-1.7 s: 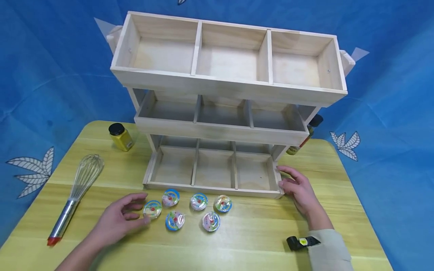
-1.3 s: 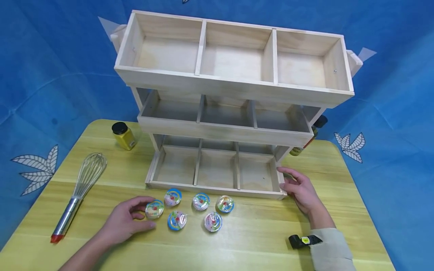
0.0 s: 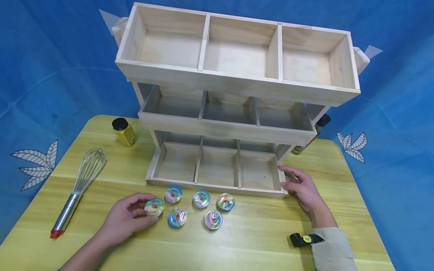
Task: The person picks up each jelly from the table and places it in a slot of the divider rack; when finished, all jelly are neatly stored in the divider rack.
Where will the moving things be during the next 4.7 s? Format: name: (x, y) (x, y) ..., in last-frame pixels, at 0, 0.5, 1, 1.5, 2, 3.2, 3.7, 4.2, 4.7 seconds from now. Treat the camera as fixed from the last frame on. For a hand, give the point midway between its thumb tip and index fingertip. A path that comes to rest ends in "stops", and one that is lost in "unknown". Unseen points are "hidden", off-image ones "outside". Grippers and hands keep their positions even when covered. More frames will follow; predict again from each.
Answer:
yellow jelly cup: (155, 207) (161, 189) (173, 170) (183, 155) (190, 157) stops
left hand: (158, 208) (165, 189) (176, 170) (186, 156) (194, 158) (189, 156) (179, 162) (175, 178) (175, 193)

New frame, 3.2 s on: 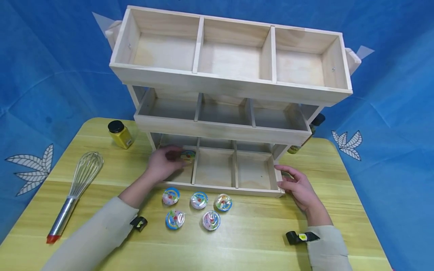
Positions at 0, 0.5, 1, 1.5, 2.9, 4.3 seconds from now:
pink jelly cup with blue lid: (171, 196) (171, 196) (171, 196) (171, 196) (170, 197) (179, 167)
left hand: (186, 157) (176, 163) (172, 180) (172, 195) (175, 197) (182, 168)

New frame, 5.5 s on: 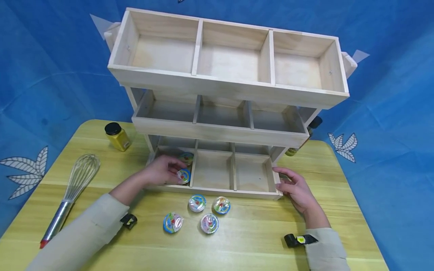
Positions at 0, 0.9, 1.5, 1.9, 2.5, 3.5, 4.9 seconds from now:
jelly cup with blue and pink lid: (173, 223) (173, 223) (173, 223) (173, 223) (173, 223) (182, 217) (220, 161)
left hand: (186, 174) (167, 181) (175, 216) (178, 224) (179, 227) (189, 219) (225, 162)

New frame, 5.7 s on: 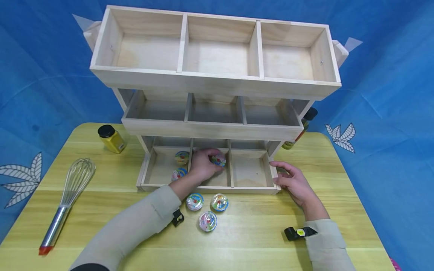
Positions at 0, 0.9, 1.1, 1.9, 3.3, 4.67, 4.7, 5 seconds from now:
jelly cup with blue and green lid: (195, 202) (195, 202) (195, 202) (195, 202) (194, 202) (217, 164) (218, 163) (221, 164)
left hand: (224, 161) (220, 159) (215, 159) (190, 196) (199, 204) (219, 167) (219, 166) (224, 167)

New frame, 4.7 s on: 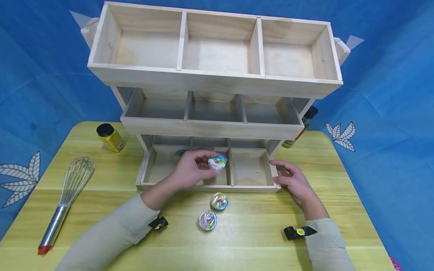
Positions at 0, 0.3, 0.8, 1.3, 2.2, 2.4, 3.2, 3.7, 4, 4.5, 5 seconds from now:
jelly cup with blue and green lid: (218, 162) (221, 163) (221, 169) (220, 173) (223, 178) (223, 178) (220, 175) stops
left hand: (219, 165) (224, 166) (225, 171) (223, 174) (223, 175) (222, 175) (221, 173) (222, 171) (217, 169) (209, 202) (206, 221)

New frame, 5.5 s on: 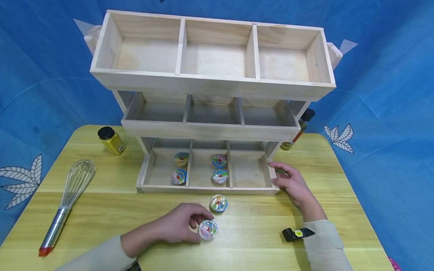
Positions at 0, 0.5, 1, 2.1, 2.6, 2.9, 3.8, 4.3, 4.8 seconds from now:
pale pink jelly cup: (208, 230) (208, 228) (217, 228) (252, 169) (260, 157) (260, 158) (257, 161) stops
left hand: (208, 229) (212, 231) (222, 229) (257, 171) (264, 157) (263, 157) (262, 162) (259, 160) (247, 163)

